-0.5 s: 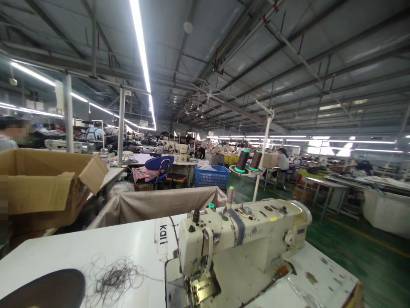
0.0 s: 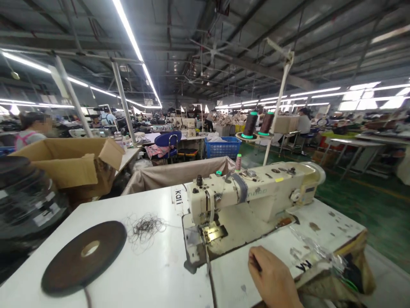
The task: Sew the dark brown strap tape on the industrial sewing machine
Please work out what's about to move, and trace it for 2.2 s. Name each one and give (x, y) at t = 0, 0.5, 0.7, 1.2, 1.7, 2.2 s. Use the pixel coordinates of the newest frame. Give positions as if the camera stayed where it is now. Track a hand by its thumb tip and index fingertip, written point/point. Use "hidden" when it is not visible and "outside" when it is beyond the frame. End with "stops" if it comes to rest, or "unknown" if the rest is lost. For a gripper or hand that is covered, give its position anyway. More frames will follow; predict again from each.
dark brown strap tape: (211, 278) (211, 278) (211, 289) (206, 266) (206, 263) (209, 264)
right hand: (253, 257)/(251, 261) (215, 277)/(220, 277) (205, 288)/(212, 281) (212, 273)/(210, 277) (209, 278)/(217, 286) (213, 286)/(218, 292)

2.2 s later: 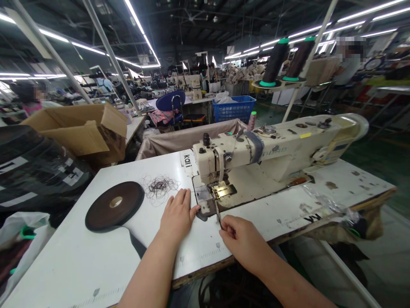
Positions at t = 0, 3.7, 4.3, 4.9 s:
dark brown strap tape: (219, 219) (210, 219) (218, 230) (220, 230)
tangle of dark thread: (160, 187) (160, 187) (147, 189) (149, 188)
left hand: (195, 204)/(190, 190) (201, 180)/(200, 179) (178, 184)/(168, 175) (193, 191)/(193, 190)
right hand: (223, 231)/(229, 235) (224, 245)/(236, 252) stops

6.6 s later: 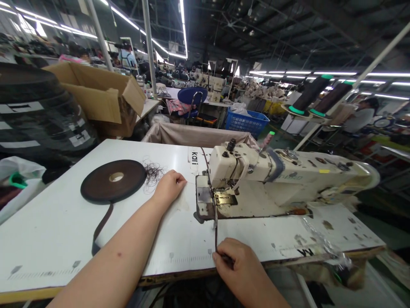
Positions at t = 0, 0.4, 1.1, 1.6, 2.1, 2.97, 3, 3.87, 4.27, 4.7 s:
dark brown strap tape: (216, 234) (216, 226) (216, 225) (215, 220) (215, 225) (215, 222) (215, 223) (217, 233) (218, 241) (215, 251)
metal thread snips: (227, 260) (226, 242) (228, 241) (226, 238) (227, 242) (227, 243) (227, 244) (230, 238) (228, 257) (226, 272)
left hand: (184, 181)/(184, 183) (183, 178)/(183, 180) (182, 167)/(182, 169) (183, 169)/(179, 171) (183, 169)/(179, 171) (170, 163)/(165, 164) (171, 163)/(165, 164) (171, 172)/(166, 167) (213, 227)/(205, 236) (214, 227)/(209, 234)
right hand: (217, 253)/(225, 266) (216, 236)/(223, 250) (216, 237)/(225, 249) (215, 232)/(218, 241) (219, 236)/(219, 245) (219, 236)/(218, 247) (219, 235)/(218, 247) (218, 243)/(215, 242) (217, 262)/(213, 266) (217, 270)/(224, 284)

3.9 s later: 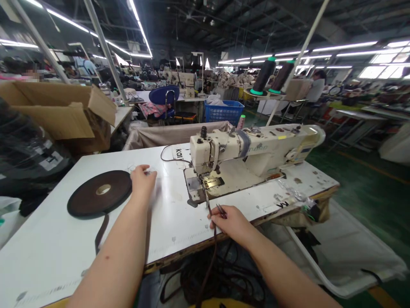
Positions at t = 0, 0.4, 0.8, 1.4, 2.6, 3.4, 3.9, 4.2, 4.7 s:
dark brown strap tape: (209, 210) (211, 215) (211, 224) (209, 211) (209, 223) (211, 221) (210, 221) stops
metal thread snips: (221, 210) (221, 225) (222, 236) (236, 212) (244, 199) stops
left hand: (157, 170)/(151, 167) (205, 206)/(200, 215) (206, 206)/(204, 214) (206, 221)/(207, 226) (201, 268)/(209, 276) (205, 269)/(213, 277) (216, 284)/(217, 297) (212, 275)/(213, 285) (208, 264)/(202, 273)
right hand: (212, 217)/(209, 218) (213, 231)/(210, 235) (214, 237)/(221, 244) (227, 210)/(234, 220) (234, 200)/(234, 203) (232, 199)/(233, 204) stops

